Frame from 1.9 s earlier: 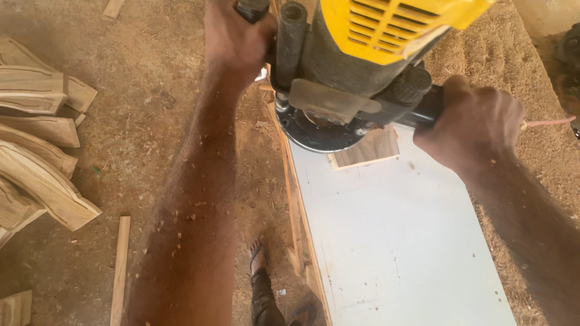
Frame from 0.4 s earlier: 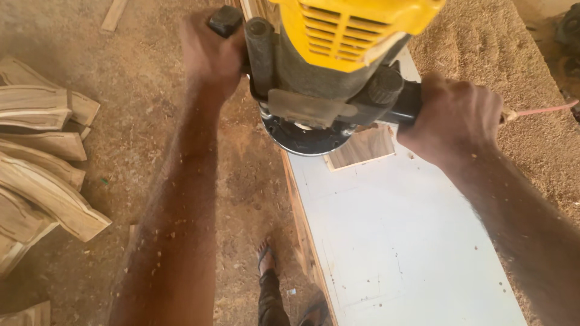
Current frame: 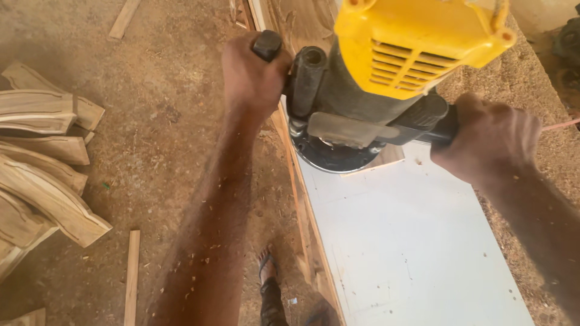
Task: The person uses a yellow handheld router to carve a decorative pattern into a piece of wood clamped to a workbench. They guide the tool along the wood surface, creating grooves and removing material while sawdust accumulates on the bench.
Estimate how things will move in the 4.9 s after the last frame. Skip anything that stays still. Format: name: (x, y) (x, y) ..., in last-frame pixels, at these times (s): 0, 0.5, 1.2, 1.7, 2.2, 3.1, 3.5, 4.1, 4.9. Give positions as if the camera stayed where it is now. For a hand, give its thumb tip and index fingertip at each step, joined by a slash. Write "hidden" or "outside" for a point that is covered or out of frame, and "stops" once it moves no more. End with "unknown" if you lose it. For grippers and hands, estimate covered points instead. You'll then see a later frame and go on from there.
yellow and black handheld router: (373, 89) (393, 64) (376, 77) (382, 114) (338, 39) (357, 117) (357, 7) outside outside
left hand: (280, 53)/(278, 63) (300, 34)/(296, 43) (278, 43)/(267, 37) (281, 69)/(278, 72) (273, 39)/(278, 53) (311, 74)/(306, 85) outside outside outside
right hand: (449, 119)/(465, 126) (473, 105)/(478, 111) (459, 116)/(474, 124) (461, 139)/(466, 152) (431, 94)/(431, 94) (411, 165)/(420, 157) (418, 54)/(427, 50) outside outside

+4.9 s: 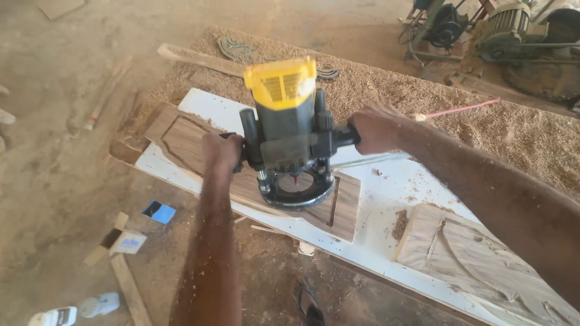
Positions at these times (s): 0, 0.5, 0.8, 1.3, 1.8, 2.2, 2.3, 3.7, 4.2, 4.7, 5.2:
yellow and black handheld router: (287, 129) (346, 149) (325, 126) (338, 134) (320, 135) (321, 138) (321, 137) (317, 135) (311, 128) (314, 117) (316, 115)
left hand: (242, 135)/(246, 142) (287, 139)/(283, 141) (268, 126)/(270, 133) (272, 138)/(274, 143) (258, 134)/(257, 137) (257, 138)/(258, 141) (257, 138)/(259, 142) (247, 148)/(247, 151) (244, 138)/(244, 145) (248, 117)/(245, 119) (248, 115)/(246, 116)
right hand: (368, 141)/(362, 139) (424, 159)/(423, 155) (403, 143)/(402, 141) (408, 133)/(404, 126) (387, 134)/(393, 131) (387, 133)/(390, 130) (387, 133)/(390, 129) (372, 115)/(385, 115) (370, 111)/(382, 112) (372, 112)/(389, 115) (375, 120)/(392, 117)

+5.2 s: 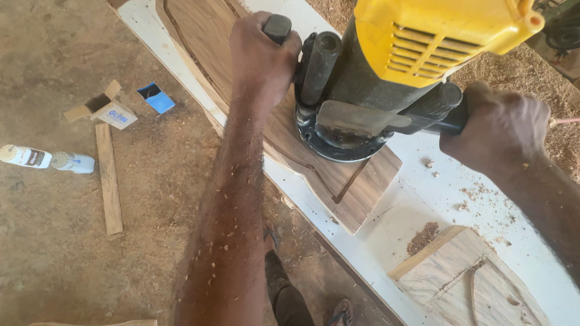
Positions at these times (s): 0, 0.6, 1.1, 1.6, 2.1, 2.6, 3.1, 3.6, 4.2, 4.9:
yellow and black handheld router: (385, 72) (384, 74) (390, 78) (390, 86) (383, 97) (382, 99) (386, 101) (390, 103) (392, 85) (365, 75)
left hand: (295, 31)/(293, 32) (288, 40)/(284, 47) (283, 52)/(279, 53) (277, 71)/(275, 79) (272, 87)/(269, 96) (272, 106)/(274, 114) (275, 114)/(277, 121) (283, 119)/(284, 128) (286, 84)/(282, 86) (274, 56)/(273, 52)
right hand: (451, 113)/(477, 119) (456, 102)/(483, 104) (463, 106)/(485, 99) (462, 91)/(468, 82) (456, 95)/(451, 58) (458, 99)/(456, 60) (458, 93)/(459, 61) (455, 97)/(460, 70) (459, 91)/(472, 74) (444, 98)/(459, 104)

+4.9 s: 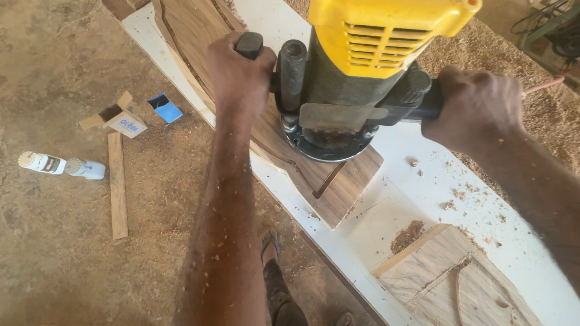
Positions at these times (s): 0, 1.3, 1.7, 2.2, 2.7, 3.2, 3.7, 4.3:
yellow and black handheld router: (355, 72) (361, 67) (359, 64) (354, 68) (343, 78) (328, 85) (337, 82) (352, 83)
left hand: (266, 55)/(265, 52) (273, 47)/(267, 43) (269, 34)/(262, 27) (252, 44)/(251, 48) (235, 69)/(233, 79) (224, 77)/(220, 90) (237, 65)/(233, 74) (258, 50)/(257, 54)
right hand: (436, 95)/(451, 101) (437, 100)/(455, 103) (440, 94)/(455, 100) (428, 91)/(452, 93) (420, 82)/(429, 79) (411, 80)/(411, 67) (426, 89)/(436, 94) (439, 113)/(451, 118)

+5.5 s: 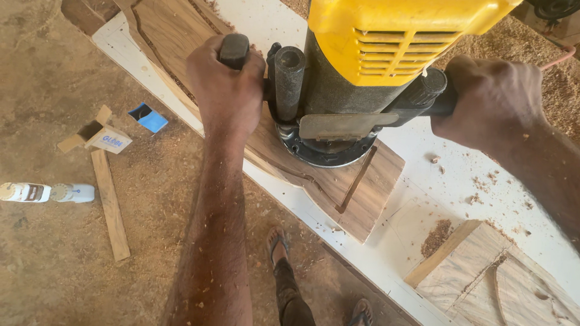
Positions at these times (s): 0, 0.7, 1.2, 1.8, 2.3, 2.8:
yellow and black handheld router: (361, 77) (354, 85) (346, 88) (353, 95) (352, 85) (345, 73)
left hand: (252, 58)/(252, 63) (239, 75)/(237, 88) (239, 76)/(233, 91) (261, 67)/(256, 78) (253, 65)/(253, 76) (243, 59)/(243, 58)
right hand: (457, 88)/(466, 96) (438, 82)/(443, 71) (435, 88)/(446, 90) (435, 116)/(451, 116) (436, 101)/(449, 103) (429, 94)/(442, 92)

